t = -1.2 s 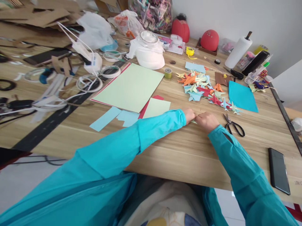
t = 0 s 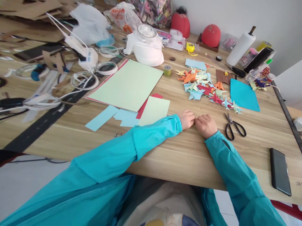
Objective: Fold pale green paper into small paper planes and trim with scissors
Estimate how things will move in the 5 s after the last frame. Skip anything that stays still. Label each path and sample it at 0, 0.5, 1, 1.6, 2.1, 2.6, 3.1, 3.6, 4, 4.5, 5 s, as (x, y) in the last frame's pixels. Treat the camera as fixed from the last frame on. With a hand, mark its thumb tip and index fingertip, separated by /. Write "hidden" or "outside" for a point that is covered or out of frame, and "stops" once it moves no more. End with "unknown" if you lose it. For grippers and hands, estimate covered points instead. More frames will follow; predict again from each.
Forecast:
left hand: (195, 120)/(191, 122) (191, 119)/(189, 120) (190, 119)/(189, 120) (187, 116)/(186, 118) (187, 116)/(186, 117) (192, 129)/(194, 121) (194, 138)/(192, 122) (194, 136)/(188, 119) (194, 134)/(189, 118) (194, 132)/(187, 117) (193, 132)/(186, 116)

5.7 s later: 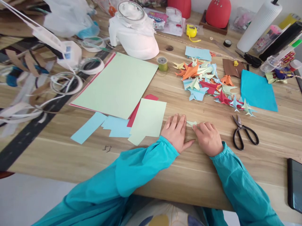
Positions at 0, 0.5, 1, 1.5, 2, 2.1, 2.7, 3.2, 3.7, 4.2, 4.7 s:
left hand: (194, 139)/(186, 119) (193, 139)/(187, 119) (193, 138)/(186, 120) (192, 139)/(188, 120) (193, 138)/(190, 120) (193, 139)/(192, 122) (194, 140)/(192, 125) (192, 139)/(191, 123) (189, 134)/(187, 119) (189, 134)/(188, 121) (187, 129)/(188, 121)

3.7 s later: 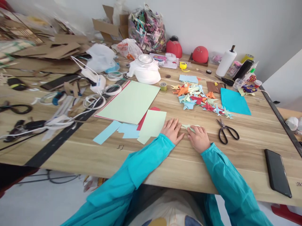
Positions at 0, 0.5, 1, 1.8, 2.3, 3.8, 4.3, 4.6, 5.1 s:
pale green folded paper plane: (188, 127) (188, 127) (188, 127) (191, 127) (191, 126) (196, 127) (197, 129) stops
left hand: (184, 134)/(182, 123) (184, 134)/(183, 125) (182, 130)/(182, 125) (191, 137)/(190, 128) (193, 138)/(191, 131) (194, 133)/(191, 122) (196, 135)/(194, 134) stops

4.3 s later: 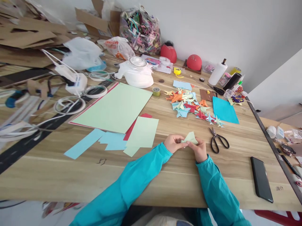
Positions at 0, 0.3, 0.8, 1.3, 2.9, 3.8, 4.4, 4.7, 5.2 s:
pale green folded paper plane: (190, 139) (189, 140) (189, 140) (195, 141) (200, 142) (201, 142) (202, 142) (202, 142) (204, 141)
left hand: (189, 145)/(187, 144) (189, 146)/(186, 145) (189, 146)/(186, 144) (190, 146)/(187, 138) (191, 147)/(189, 150) stops
right hand: (188, 142)/(188, 143) (190, 141)/(190, 144) (192, 139)/(191, 144) (188, 142)/(189, 141) (192, 140)/(194, 151) (191, 140)/(194, 152) (192, 140)/(195, 152) (191, 140)/(195, 152) (195, 138)/(198, 150)

